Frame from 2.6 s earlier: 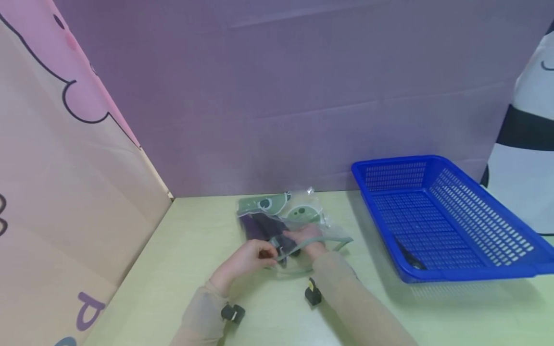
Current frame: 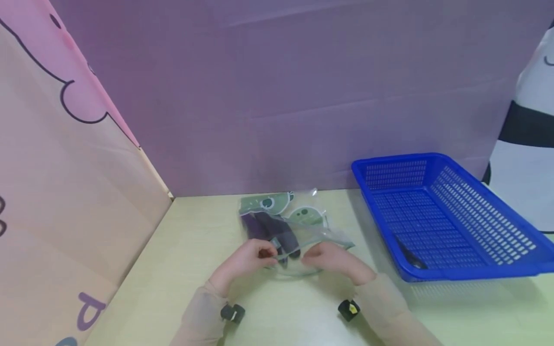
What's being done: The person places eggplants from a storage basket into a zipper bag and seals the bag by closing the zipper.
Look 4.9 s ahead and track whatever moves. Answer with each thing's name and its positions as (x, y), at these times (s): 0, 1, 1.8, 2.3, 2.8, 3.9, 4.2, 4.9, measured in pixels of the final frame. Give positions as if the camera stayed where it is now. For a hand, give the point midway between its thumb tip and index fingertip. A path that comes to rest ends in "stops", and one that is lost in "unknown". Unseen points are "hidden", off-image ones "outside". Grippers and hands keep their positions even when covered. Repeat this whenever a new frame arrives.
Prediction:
right hand: (304, 259) (316, 249) (323, 244) (329, 235) (345, 224) (365, 210) (378, 202) (395, 200)

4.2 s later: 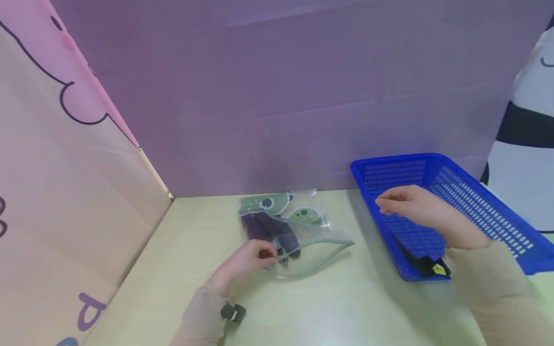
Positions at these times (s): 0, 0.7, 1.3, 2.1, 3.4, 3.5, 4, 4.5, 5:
right hand: (377, 202) (394, 200) (395, 207) (394, 225) (397, 235) stops

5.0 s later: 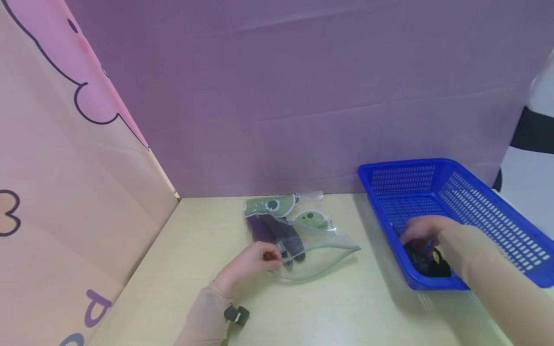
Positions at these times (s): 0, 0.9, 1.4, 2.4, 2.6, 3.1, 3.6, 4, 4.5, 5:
dark purple eggplant with green stem: (413, 254) (408, 243) (406, 239) (404, 229) (403, 227) (403, 223) (402, 218) (402, 215) (401, 208) (402, 205)
right hand: (403, 243) (399, 238) (397, 230) (394, 222) (394, 221) (394, 216) (398, 209) (398, 206) (397, 197) (400, 195)

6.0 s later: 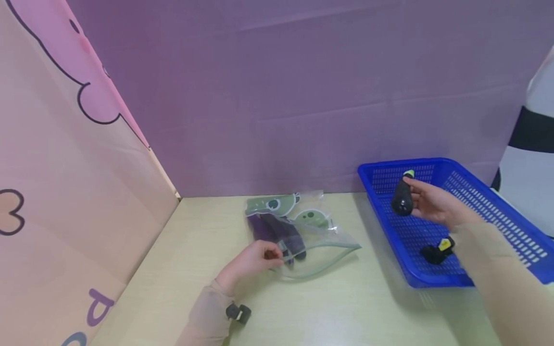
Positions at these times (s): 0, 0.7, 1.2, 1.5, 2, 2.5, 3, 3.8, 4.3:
dark purple eggplant with green stem: (403, 195) (396, 191) (390, 190) (385, 190) (361, 202) (344, 213) (324, 230) (324, 246) (329, 249)
right hand: (404, 183) (396, 178) (392, 177) (388, 177) (363, 185) (345, 193) (323, 209) (323, 225) (327, 229)

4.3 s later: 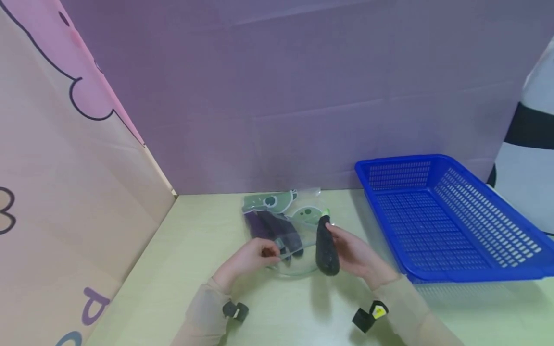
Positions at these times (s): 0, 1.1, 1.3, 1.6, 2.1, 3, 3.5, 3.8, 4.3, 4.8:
dark purple eggplant with green stem: (326, 246) (320, 272) (319, 275) (320, 281) (323, 290) (320, 269) (318, 261) (318, 261) (315, 264) (313, 258)
right hand: (324, 226) (308, 253) (307, 258) (307, 267) (308, 276) (312, 253) (316, 244) (315, 244) (314, 247) (316, 242)

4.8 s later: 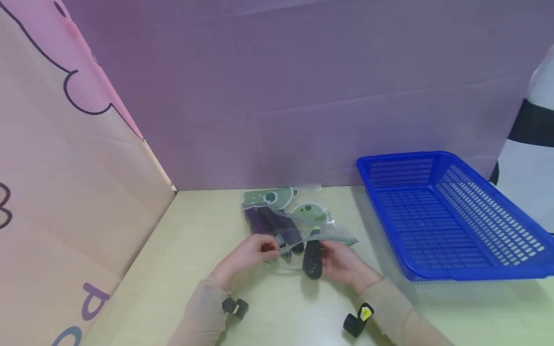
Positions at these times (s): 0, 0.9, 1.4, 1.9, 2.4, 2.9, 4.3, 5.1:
clear zipper bag with green print: (296, 229) (293, 226) (293, 227) (292, 225) (292, 225) (290, 225) (288, 224) (286, 224)
dark purple eggplant with green stem: (313, 255) (311, 253) (312, 252) (308, 249) (310, 244) (310, 242) (303, 244) (302, 241)
right hand: (317, 239) (306, 234) (306, 235) (302, 232) (305, 229) (304, 230) (299, 228) (296, 226)

